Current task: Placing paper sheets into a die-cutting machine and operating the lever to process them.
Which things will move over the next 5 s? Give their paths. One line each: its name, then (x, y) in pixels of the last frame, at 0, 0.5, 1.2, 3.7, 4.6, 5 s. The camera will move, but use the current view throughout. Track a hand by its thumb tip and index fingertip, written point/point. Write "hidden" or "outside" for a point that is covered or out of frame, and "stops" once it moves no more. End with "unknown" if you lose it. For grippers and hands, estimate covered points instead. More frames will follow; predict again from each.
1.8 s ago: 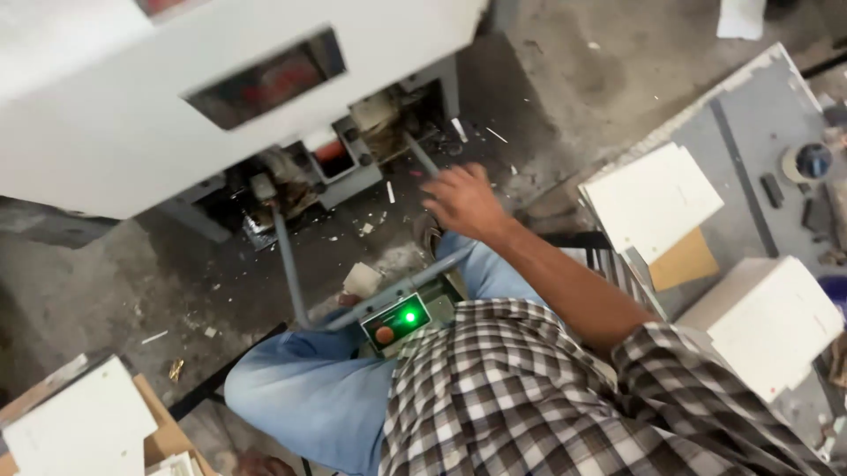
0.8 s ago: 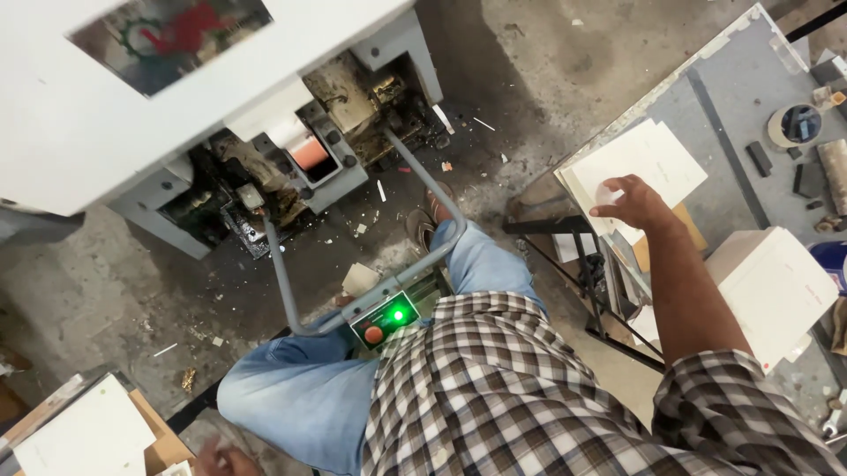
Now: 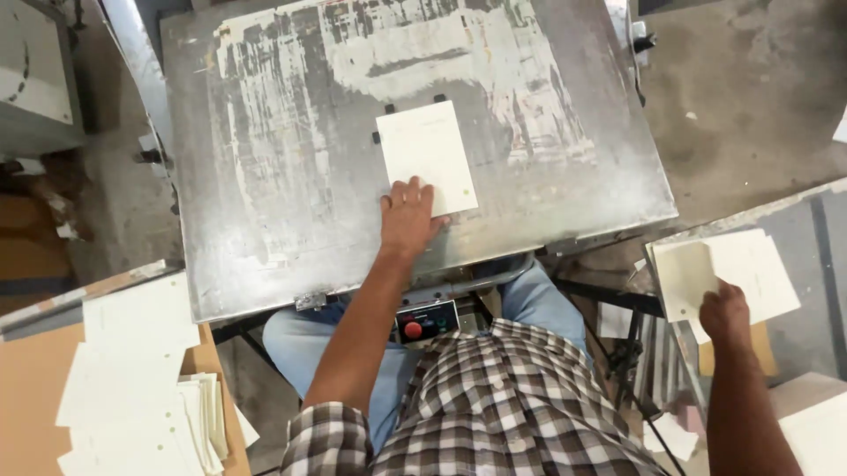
white paper sheet: (426, 159) (417, 171) (101, 462) hidden (132, 452) (132, 452)
white paper sheet: (687, 279) (652, 173) (409, 164) hidden (424, 155) (393, 188)
white paper sheet: hidden (713, 286) (713, 286) (726, 273) (791, 240) (513, 144)
left hand: (445, 220)/(429, 184) (418, 205)/(428, 185) (160, 465)/(153, 458) unknown
right hand: (714, 293)/(707, 280) (673, 189)/(675, 179) (465, 208)/(441, 188) (671, 292)/(684, 276) (781, 264)/(784, 258) (558, 193)/(552, 173)

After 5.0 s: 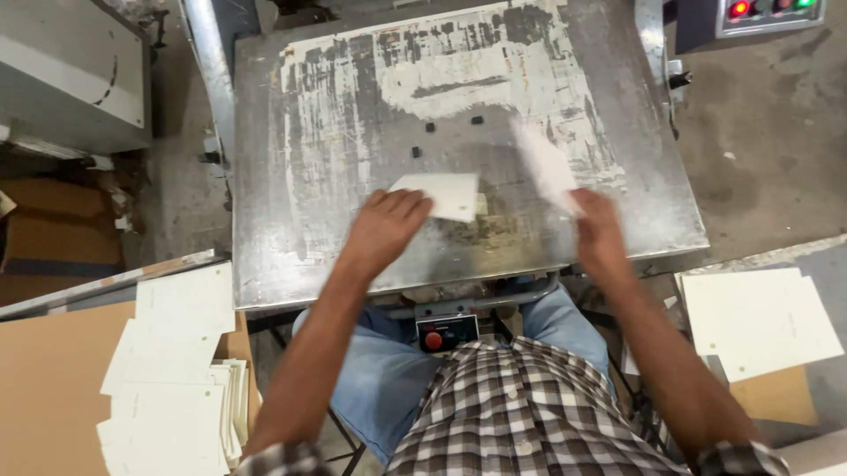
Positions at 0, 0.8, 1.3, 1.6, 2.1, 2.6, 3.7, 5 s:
white paper sheet: (437, 196) (144, 434) (142, 446) (159, 414) stops
white paper sheet: (547, 165) (449, 174) (454, 182) (457, 179) (449, 57) hidden (465, 47) (89, 392)
white paper sheet: (752, 324) (752, 324) (752, 324) (752, 324) (752, 324) (752, 324) (715, 323) (459, 178)
left hand: (407, 216)/(422, 200) (200, 442)/(200, 433) (210, 442)/(188, 436) (248, 432)/(233, 424) (277, 409)/(263, 390) (294, 344)/(285, 328) (423, 216)/(428, 203) (122, 430)/(124, 416)
right hand: (585, 216)/(581, 197) (487, 217)/(469, 201) (482, 234)/(468, 208) (474, 240)/(469, 201) (452, 119)/(467, 76) (625, 293)/(652, 272) (729, 341)/(726, 329) (492, 226)/(472, 205)

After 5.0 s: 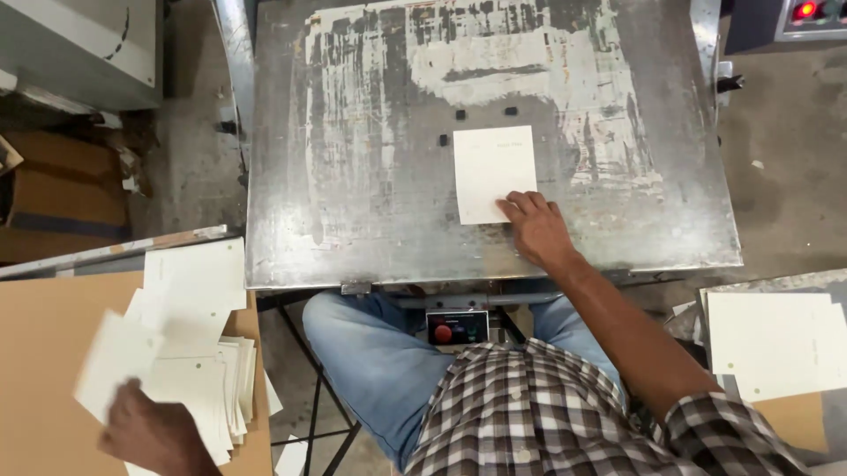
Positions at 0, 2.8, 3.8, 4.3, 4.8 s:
white paper sheet: (116, 366) hidden (179, 393) (179, 393) hidden
white paper sheet: (495, 175) hidden (496, 163) (410, 183) (156, 400)
white paper sheet: (768, 345) (803, 334) outside (556, 185) (483, 168)
left hand: (145, 403)/(146, 389) (290, 332)/(285, 317) (481, 225)/(493, 202) (361, 217)/(384, 196) (190, 414)/(183, 402)
right hand: (522, 225)/(503, 202) (710, 343)/(735, 327) outside (573, 238)/(557, 209) (516, 219)/(500, 198)

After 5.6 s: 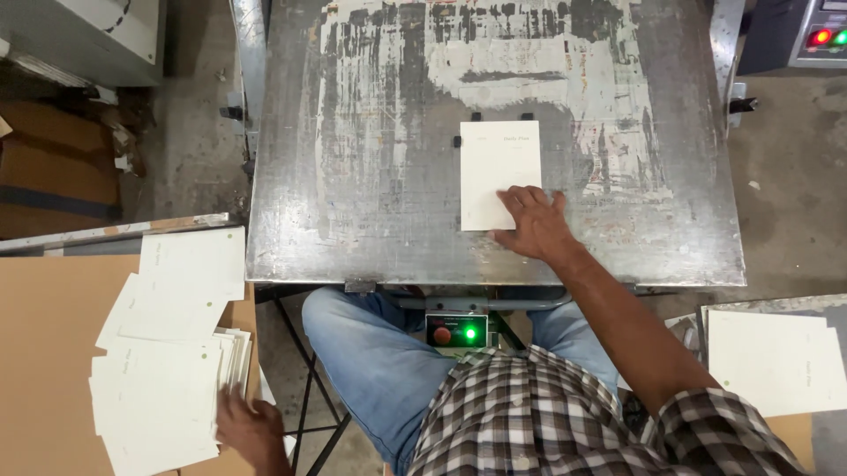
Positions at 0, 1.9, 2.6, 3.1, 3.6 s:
white paper sheet: (500, 175) hidden (516, 159) (505, 160) (164, 219)
white paper sheet: (765, 364) (801, 343) (770, 340) (831, 329) (557, 193)
right hand: (494, 236)/(504, 194) (712, 350)/(736, 336) (721, 351)/(744, 340) (802, 345)/(792, 342) (571, 243)/(558, 216)

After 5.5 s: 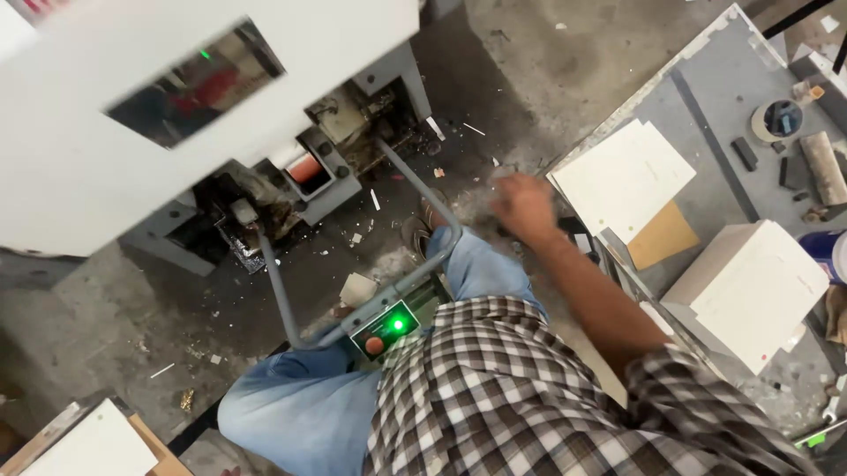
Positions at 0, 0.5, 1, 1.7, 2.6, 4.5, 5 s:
white paper sheet: hidden hidden hidden (285, 200) outside hidden hidden
white paper sheet: (619, 180) (624, 173) (617, 178) (659, 145) (317, 195) hidden hidden
white paper sheet: hidden hidden hidden hidden (615, 188) (615, 188) (625, 171)
right hand: (491, 206)/(497, 181) (575, 212)/(593, 190) (583, 212)/(594, 190) (667, 175)/(663, 173) (372, 227)/(344, 215) (364, 203)/(356, 170) (568, 212)/(595, 180)

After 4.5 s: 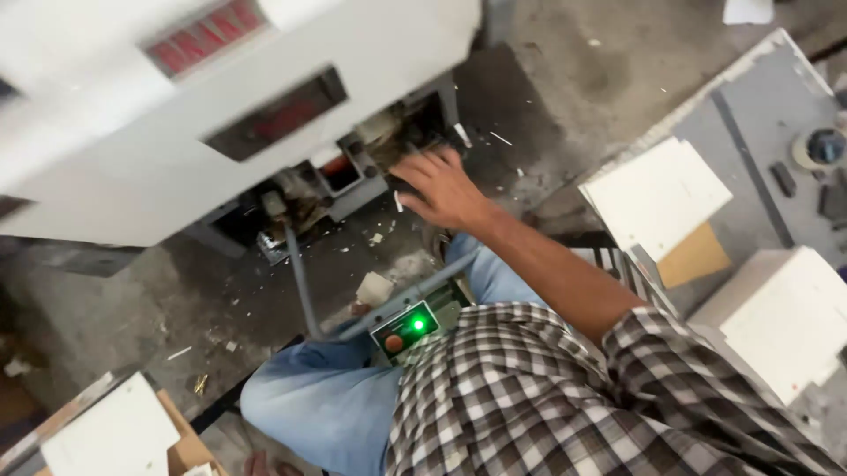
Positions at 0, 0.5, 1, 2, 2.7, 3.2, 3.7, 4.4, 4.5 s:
white paper sheet: hidden hidden hidden (334, 176) outside outside outside hidden hidden
white paper sheet: (654, 198) (665, 186) (661, 190) (705, 136) (356, 189) (329, 186) (335, 190) (256, 64) hidden
right hand: (403, 194)/(399, 160) (600, 224)/(631, 194) (616, 224)/(629, 202) (700, 165)/(701, 154) (410, 223)/(387, 205) (386, 213)/(363, 203) (384, 223)/(363, 205) (350, 177)/(342, 138) (417, 195)/(414, 171)

